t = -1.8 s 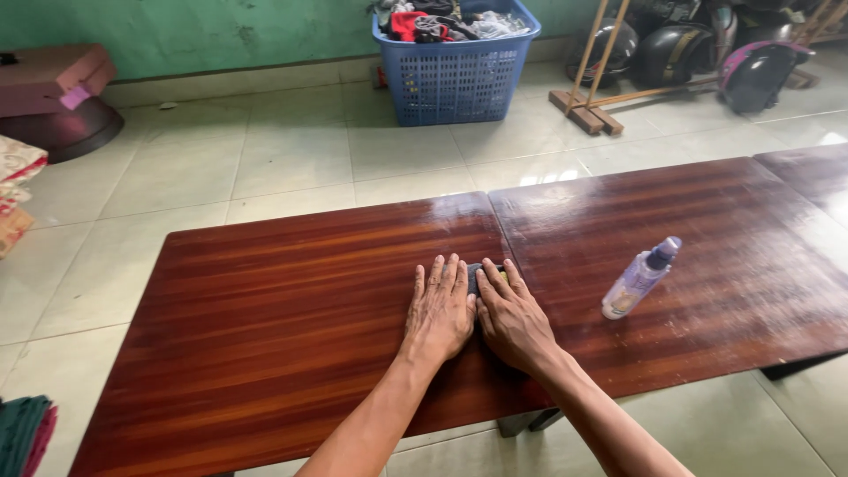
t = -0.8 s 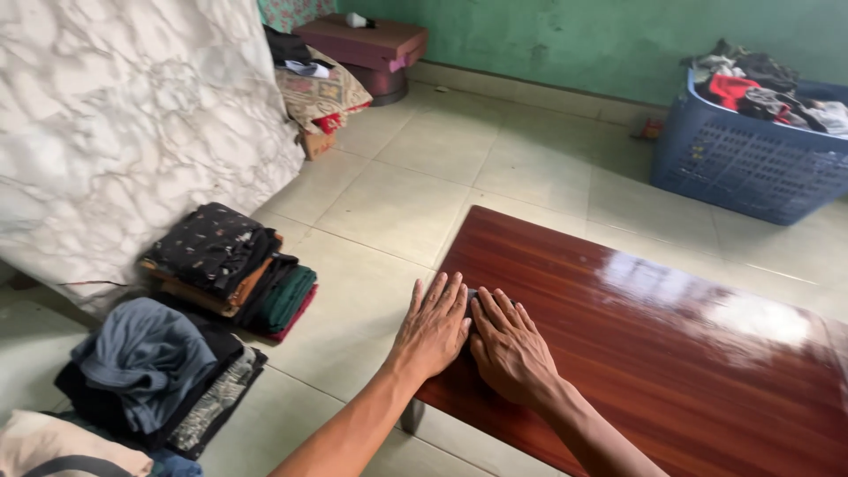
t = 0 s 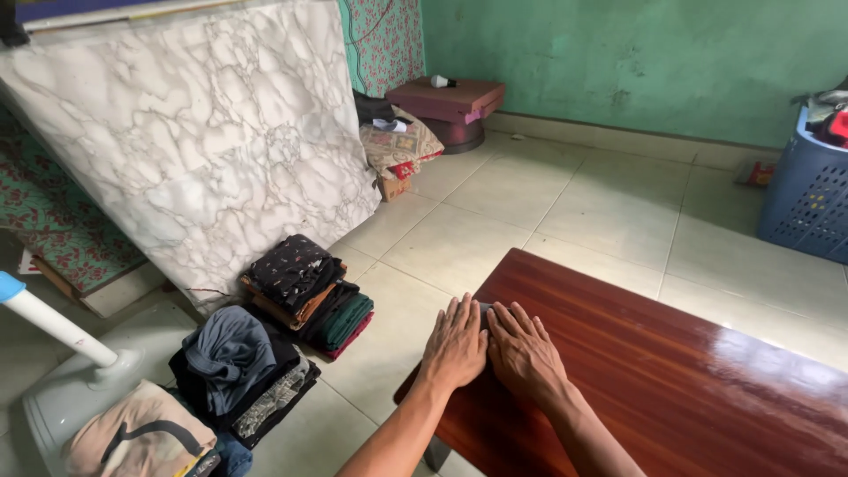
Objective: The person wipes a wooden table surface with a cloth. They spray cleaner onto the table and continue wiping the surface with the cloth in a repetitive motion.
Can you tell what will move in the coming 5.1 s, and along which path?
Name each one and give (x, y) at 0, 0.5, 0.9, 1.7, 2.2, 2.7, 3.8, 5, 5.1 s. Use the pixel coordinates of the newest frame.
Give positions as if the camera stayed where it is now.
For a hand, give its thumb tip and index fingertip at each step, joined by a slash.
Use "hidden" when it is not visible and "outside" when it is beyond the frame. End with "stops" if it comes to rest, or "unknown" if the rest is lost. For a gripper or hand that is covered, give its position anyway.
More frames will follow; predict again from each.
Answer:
dark grey folded cloth: (485, 319) (639, 361) (835, 457) (747, 372) (545, 314) (483, 260) (791, 359) outside outside
left hand: (485, 332)/(475, 302) (635, 385)/(623, 342) outside/(829, 437) (736, 389)/(739, 355) (525, 308)/(528, 286) (459, 260)/(471, 267) (622, 335)/(610, 309) (482, 294)/(452, 300) (479, 292)/(449, 298)
right hand: (491, 343)/(494, 311) (655, 402)/(647, 359) outside/(841, 450) (752, 399)/(759, 362) (540, 337)/(550, 302) (483, 266)/(487, 249) (798, 364)/(805, 342) outside outside

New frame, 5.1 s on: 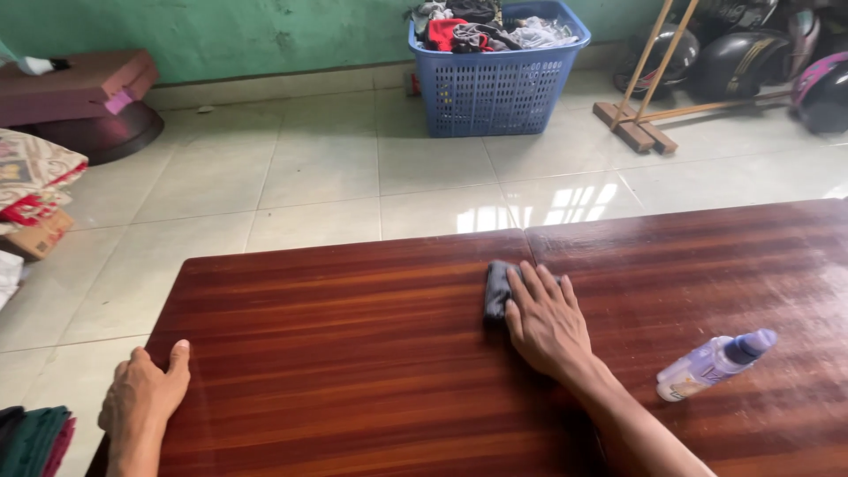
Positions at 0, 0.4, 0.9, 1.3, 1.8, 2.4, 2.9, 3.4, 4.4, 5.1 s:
dark grey folded cloth: (505, 291) (492, 254) (308, 267) (211, 292) (234, 350) (225, 278) (210, 339) outside (435, 399) (460, 276)
left hand: (180, 343)/(150, 370) (177, 352)/(173, 363) (148, 367)/(172, 373) (136, 375)/(160, 380) (234, 351)/(207, 329) (244, 263)/(229, 241) (227, 339)/(213, 313) outside/(174, 438) (391, 321)/(388, 286) (350, 338)/(338, 312)
right hand: (511, 297)/(516, 263) (493, 248)/(501, 223) (309, 268)/(314, 243) (214, 303)/(212, 275) (257, 322)/(242, 297) (292, 325)/(288, 298) (296, 326)/(289, 304) (310, 352)/(303, 324) (443, 397)/(439, 344) (430, 273)/(430, 245)

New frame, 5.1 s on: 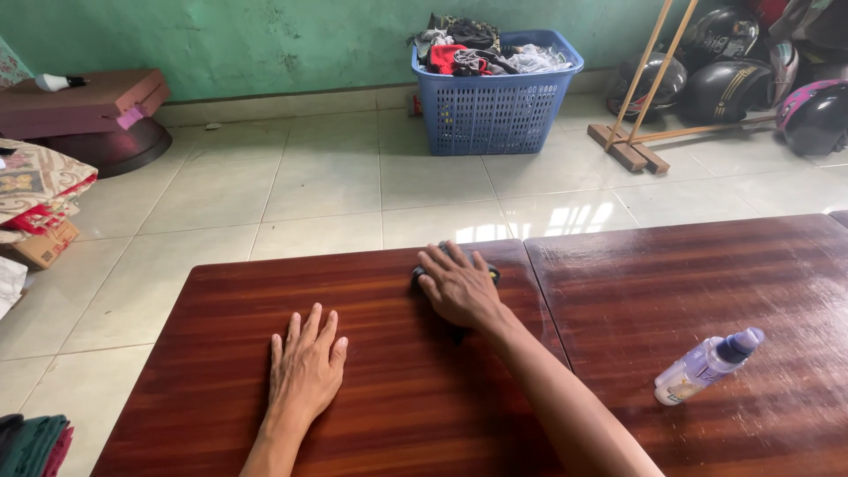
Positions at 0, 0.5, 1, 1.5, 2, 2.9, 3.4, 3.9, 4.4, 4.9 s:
dark grey folded cloth: (450, 281) (520, 278) (549, 377) (525, 262) (448, 258) (202, 318) (356, 329) (336, 376) (259, 345) outside
left hand: (343, 340)/(331, 315) (343, 342)/(335, 317) (348, 342)/(337, 315) (341, 338)/(331, 317) (198, 333)/(192, 325) (133, 370)/(138, 353) (170, 386)/(170, 361) (373, 376)/(351, 340) (275, 343)/(263, 314) outside/(165, 443)
right hand: (422, 277)/(423, 251) (497, 268)/(505, 246) (527, 380)/(532, 335) (500, 255)/(508, 231) (419, 251)/(426, 227) (182, 352)/(170, 312) (336, 367)/(330, 325) (402, 343)/(394, 310) (405, 356)/(395, 324) (361, 392)/(346, 355)

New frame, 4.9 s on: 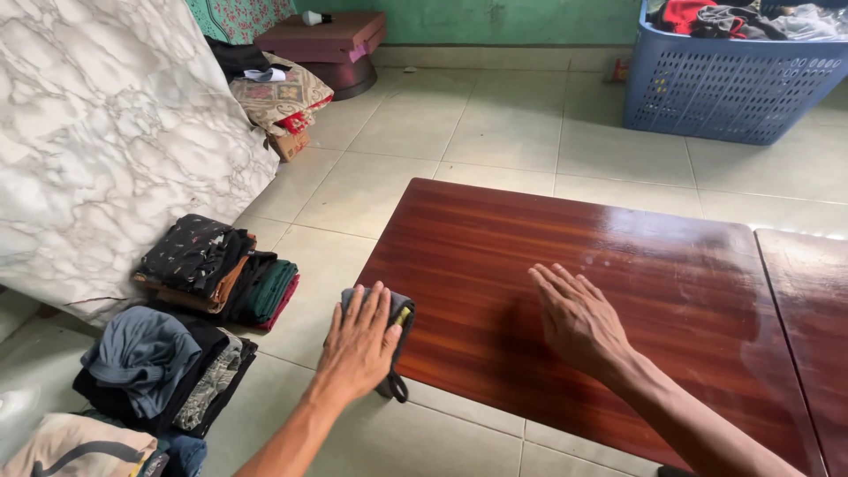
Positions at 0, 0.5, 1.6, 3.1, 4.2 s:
dark grey folded cloth: (380, 318) (459, 362) (757, 435) (537, 263) (734, 387)
left hand: (396, 326)/(385, 289) (443, 337)/(444, 312) (752, 416)/(739, 395) (473, 276)/(470, 256) (631, 338)/(632, 316)
right hand: (544, 303)/(535, 270) (513, 347)/(495, 310) (796, 461)/(774, 383) (547, 266)/(543, 238) (731, 397)/(754, 350)

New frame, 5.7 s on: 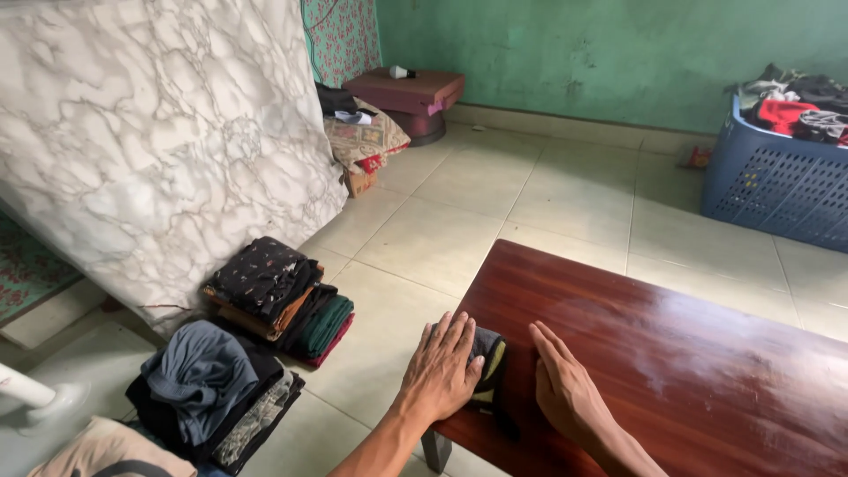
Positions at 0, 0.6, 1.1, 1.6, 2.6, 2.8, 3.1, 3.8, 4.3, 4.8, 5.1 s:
dark grey folded cloth: (477, 362) (485, 362) (508, 274) (515, 260) (618, 298) (666, 327) (770, 430) (664, 362) (538, 298) (613, 359) (722, 413)
left hand: (479, 360)/(468, 322) (482, 356)/(472, 320) (510, 268)/(494, 245) (516, 252)/(501, 235) (627, 300)/(623, 269) (672, 335)/(673, 301) (762, 424)/(763, 378) (460, 298)/(455, 302) (463, 292)/(459, 294) (472, 301)/(462, 277) (531, 316)/(527, 292)
right hand: (539, 361)/(532, 328) (568, 349)/(560, 317) (667, 352)/(664, 327) (677, 368)/(665, 332) (816, 432)/(799, 382) (814, 429)/(796, 383) (806, 430)/(794, 385) (618, 343)/(626, 319) (501, 295)/(508, 273) (597, 357)/(593, 325) (703, 411)/(699, 373)

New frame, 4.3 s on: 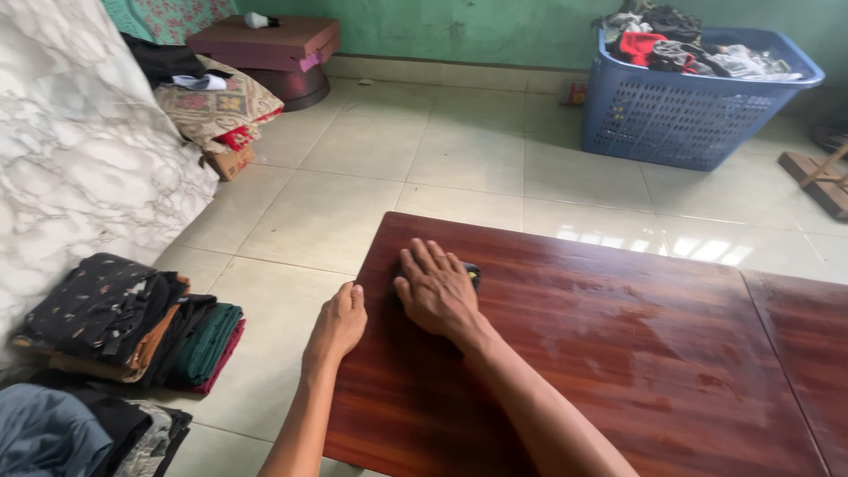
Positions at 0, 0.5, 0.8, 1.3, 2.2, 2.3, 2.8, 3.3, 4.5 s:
dark grey folded cloth: (444, 277) (529, 334) (634, 367) (734, 319) (667, 290) (662, 285) (542, 245) (407, 231) (559, 390)
left hand: (356, 289)/(355, 288) (370, 295)/(355, 268) (439, 301)/(431, 272) (522, 318)/(511, 289) (705, 302)/(680, 269) (697, 291)/(674, 261) (565, 248)/(550, 224) (424, 231)/(411, 207) (589, 416)/(587, 364)
right hand: (402, 283)/(408, 253) (513, 336)/(504, 299) (618, 370)/(610, 329) (715, 297)/(726, 273) (725, 305)/(714, 271) (722, 305)/(712, 271) (691, 312)/(687, 279) (604, 301)/(615, 273) (682, 381)/(659, 343)

